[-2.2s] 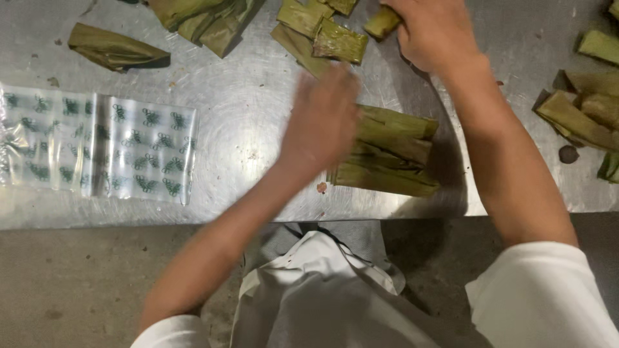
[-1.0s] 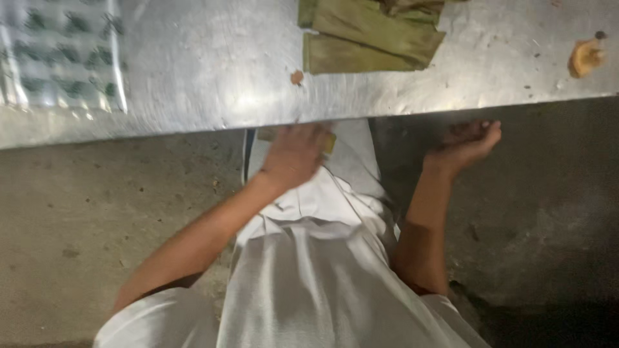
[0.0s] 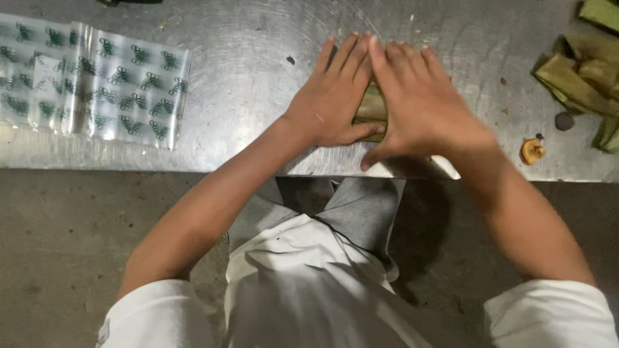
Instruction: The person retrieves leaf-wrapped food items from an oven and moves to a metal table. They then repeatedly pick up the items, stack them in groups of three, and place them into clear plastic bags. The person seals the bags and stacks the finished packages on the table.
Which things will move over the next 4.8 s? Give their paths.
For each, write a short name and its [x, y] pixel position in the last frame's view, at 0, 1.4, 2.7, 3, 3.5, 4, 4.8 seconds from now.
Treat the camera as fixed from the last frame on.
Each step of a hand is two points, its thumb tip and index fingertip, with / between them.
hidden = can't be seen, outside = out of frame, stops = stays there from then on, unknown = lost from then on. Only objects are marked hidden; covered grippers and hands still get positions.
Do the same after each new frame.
stack of leaf-wrapped food items: [379, 106] [422, 72] [367, 84] [355, 90] [334, 102] [324, 92] [280, 97]
clear plastic bag with label: [133, 87] [239, 103] [251, 96] [266, 104] [257, 102] [247, 103] [242, 95]
left hand: [379, 131]/[374, 47] [289, 129]/[296, 107] [306, 100]/[326, 74] [306, 88]/[318, 76] [298, 70]/[324, 52] [254, 89]/[266, 76] [274, 106]/[269, 61]
right hand: [361, 159]/[380, 31] [300, 109]/[305, 129] [354, 129]/[385, 28] [342, 133]/[364, 39] [327, 135]/[303, 84] [319, 123]/[304, 83] [289, 145]/[260, 33]

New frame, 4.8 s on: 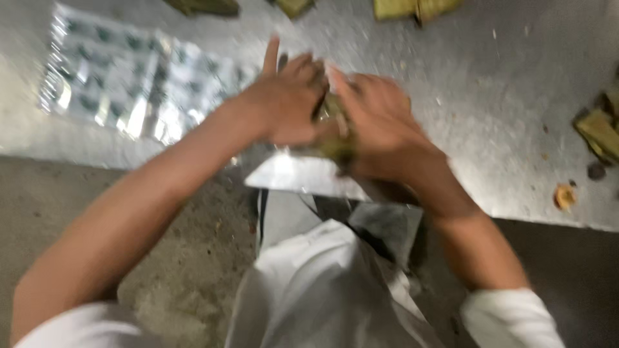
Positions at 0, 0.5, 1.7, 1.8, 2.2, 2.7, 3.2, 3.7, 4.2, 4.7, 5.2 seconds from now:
stack of leaf-wrapped food items: [334, 121] [336, 119] [340, 97] [333, 99] [336, 82] [420, 97] [432, 69] outside hidden hidden hidden
clear plastic bag with label: [290, 111] [313, 118] [334, 97] [332, 99] [361, 78] [428, 81] [441, 39] outside hidden hidden hidden
bright green leaf-wrapped food item: hidden hidden outside outside outside outside outside outside [448, 100] [436, 96] [428, 146]
pile of leaf-wrapped food items: hidden hidden hidden hidden outside outside outside outside [516, 52] [486, 63] [486, 63]
left hand: [325, 128]/[323, 83] [334, 153]/[339, 94] [380, 142]/[412, 77] [379, 156]/[415, 93] [418, 58]/[445, 56] [442, 146]/outside [466, 76]/[464, 50] outside [429, 124]/[451, 104] [412, 98]/[422, 81] [384, 144]/[411, 138]
right hand: [337, 169]/[333, 64] [346, 151]/[347, 63] [431, 106]/[413, 76] [469, 115]/[458, 84] [461, 110]/[462, 57] [501, 45]/[505, 46] [482, 47]/[480, 27] outside [520, 39]/[539, 21] [457, 108]/[454, 87] [495, 106]/[546, 71]

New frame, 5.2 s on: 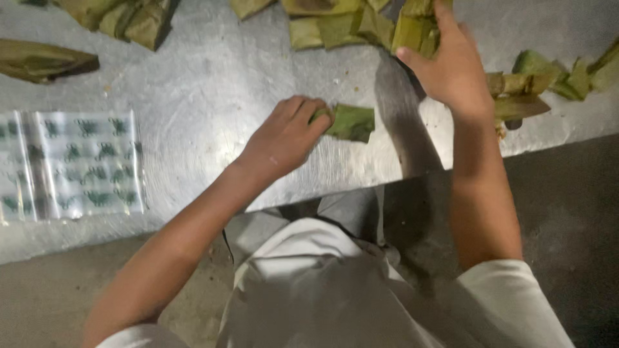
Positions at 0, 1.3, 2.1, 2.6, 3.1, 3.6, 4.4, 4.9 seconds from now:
bright green leaf-wrapped food item: [343, 121] [329, 180] [332, 166] [318, 156] [318, 156] [318, 156] [334, 193] [330, 166]
brownish leaf-wrapped food item: hidden [342, 158] [342, 135] [329, 137] [329, 137] [329, 137] [329, 137] hidden
olive leaf-wrapped food item: hidden [353, 67] [376, 22] [310, 107] [314, 100] [314, 100] hidden hidden
leaf-wrapped food item with charred spot: [321, 6] [321, 6] [321, 6] [321, 6] [321, 6] [331, 24] [322, 118] [322, 118]
ribbed green leaf-wrapped food item: hidden hidden hidden hidden outside [407, 35] [322, 92] [320, 93]
left hand: [308, 131]/[329, 117] [317, 178]/[331, 142] [337, 170]/[340, 110] [333, 156]/[325, 93] [344, 170]/[316, 90] [314, 27]/[314, 22] [337, 177]/[334, 160] [319, 145]/[321, 128]
right hand: [404, 54]/[439, 2] [381, 67]/[379, 42] [386, 38]/[383, 8] [344, 113]/[324, 97] [383, 22]/outside [415, 65]/[423, 33] [342, 106]/[321, 85] [340, 113]/[322, 92]

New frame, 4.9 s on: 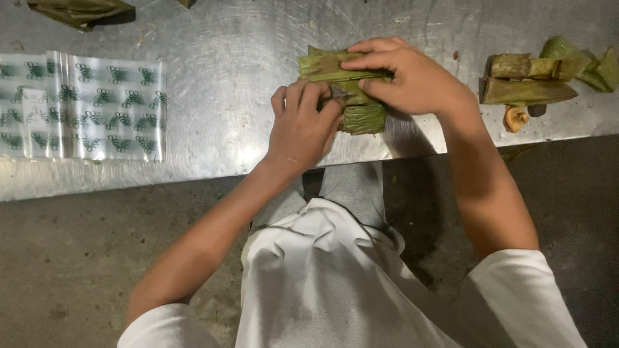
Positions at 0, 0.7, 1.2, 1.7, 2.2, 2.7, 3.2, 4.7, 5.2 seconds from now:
stack of leaf-wrapped food items: hidden [351, 101] [352, 88] [357, 102] [353, 99] [353, 95] [352, 94] [381, 53] [363, 55]
yellow-green leaf-wrapped food item: hidden hidden hidden outside [385, 19] [357, 111] [357, 111] hidden hidden
narrow leaf-wrapped food item: hidden hidden hidden hidden outside outside outside [387, 25] hidden
clear plastic bag with label: hidden hidden hidden [115, 105] [115, 105] [115, 105] [115, 105] [220, 109] [227, 110]
left hand: [338, 120]/[341, 102] [342, 145]/[345, 129] [350, 116]/[349, 63] [336, 150]/[352, 54] [348, 145]/[339, 56] [347, 141]/[334, 55] [352, 135]/[324, 47] [281, 142]/[263, 105] [246, 115]/[246, 102]
right hand: [362, 89]/[345, 67] [360, 97]/[346, 69] [347, 133]/[349, 74] outside [412, 43]/[400, 38] [409, 23]/outside [424, 7]/outside [281, 112]/[284, 128] [326, 106]/[318, 20]

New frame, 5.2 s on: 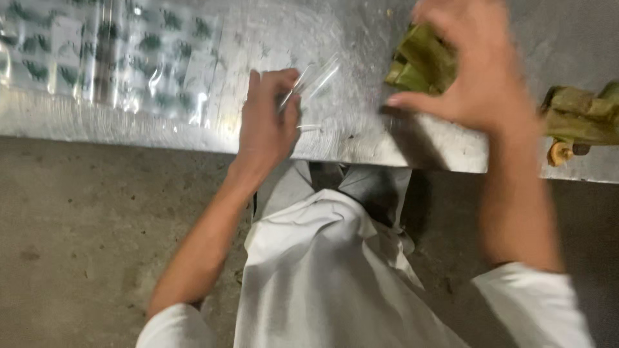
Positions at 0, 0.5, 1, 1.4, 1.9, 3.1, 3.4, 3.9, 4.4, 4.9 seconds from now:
stack of leaf-wrapped food items: [430, 60] [399, 59] [360, 88] [350, 65] [354, 80] [377, 68] [363, 54] [430, 102] [330, 67] [311, 54]
clear plastic bag with label: [271, 87] [273, 73] [275, 94] [266, 79] [269, 80] [293, 69] [303, 60] [365, 91] [337, 70] [322, 52]
left hand: [293, 98]/[295, 83] [327, 75]/[339, 61] [329, 70]/[338, 56] [291, 72]/[304, 52] [329, 73]/[324, 47] [353, 111]/[376, 40] [326, 102]/[340, 18] [387, 138]/[419, 45] [364, 118]/[390, 24] [387, 84]/[390, 62]
right hand: [384, 107]/[406, 14] [375, 107]/[412, 7] [350, 130]/[322, 61] [343, 100]/[324, 46] [328, 98]/[331, 19] [376, 100]/[376, 3] [369, 94]/outside [450, 109]/[483, 51] [450, 34]/[443, 1] [478, 38]/[454, 8]

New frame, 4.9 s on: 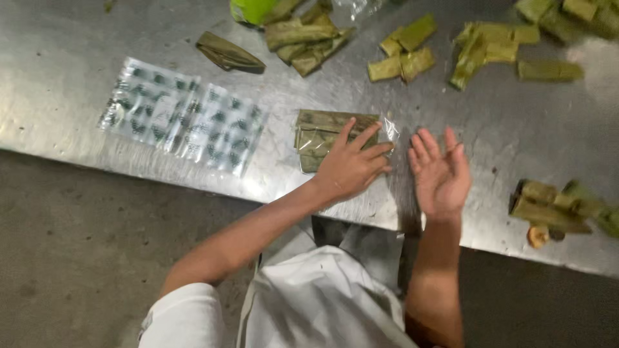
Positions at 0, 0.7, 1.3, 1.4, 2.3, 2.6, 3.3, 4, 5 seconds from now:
stack of leaf-wrapped food items: [334, 141] [391, 133] outside outside hidden hidden hidden hidden hidden
clear plastic bag with label: [343, 141] [397, 127] outside outside hidden hidden hidden hidden hidden
green and yellow leaf-wrapped food item: [416, 33] [416, 33] [416, 33] [416, 33] [377, 166] stops
wide loosely leaf-wrapped food item: [503, 41] [503, 41] [503, 41] [471, 48] [426, 116] [395, 137] [369, 145] [362, 170] [362, 170]
ribbed green leaf-wrapped food item: [468, 60] [468, 60] [468, 60] [468, 60] [468, 60] [468, 60] [468, 60] [406, 125] [419, 138]
glossy olive leaf-wrapped food item: [401, 66] [401, 66] [401, 66] [401, 66] [401, 66] [401, 66] [401, 66] [353, 99] [401, 125]
left hand: [390, 168]/[393, 153] [392, 148]/[384, 107] outside outside [356, 151]/[358, 145] [359, 143]/[359, 114] [365, 155]/[356, 131] [346, 125]/[356, 106] [406, 135]/[418, 113]
right hand: [457, 143]/[440, 122] [482, 95]/[459, 91] [505, 13]/[532, 1] [448, 52]/[488, 20] [432, 140]/[431, 114] [429, 146]/[411, 131] [374, 161]/[375, 137] [414, 141]/[413, 124] [428, 126]/[428, 115]

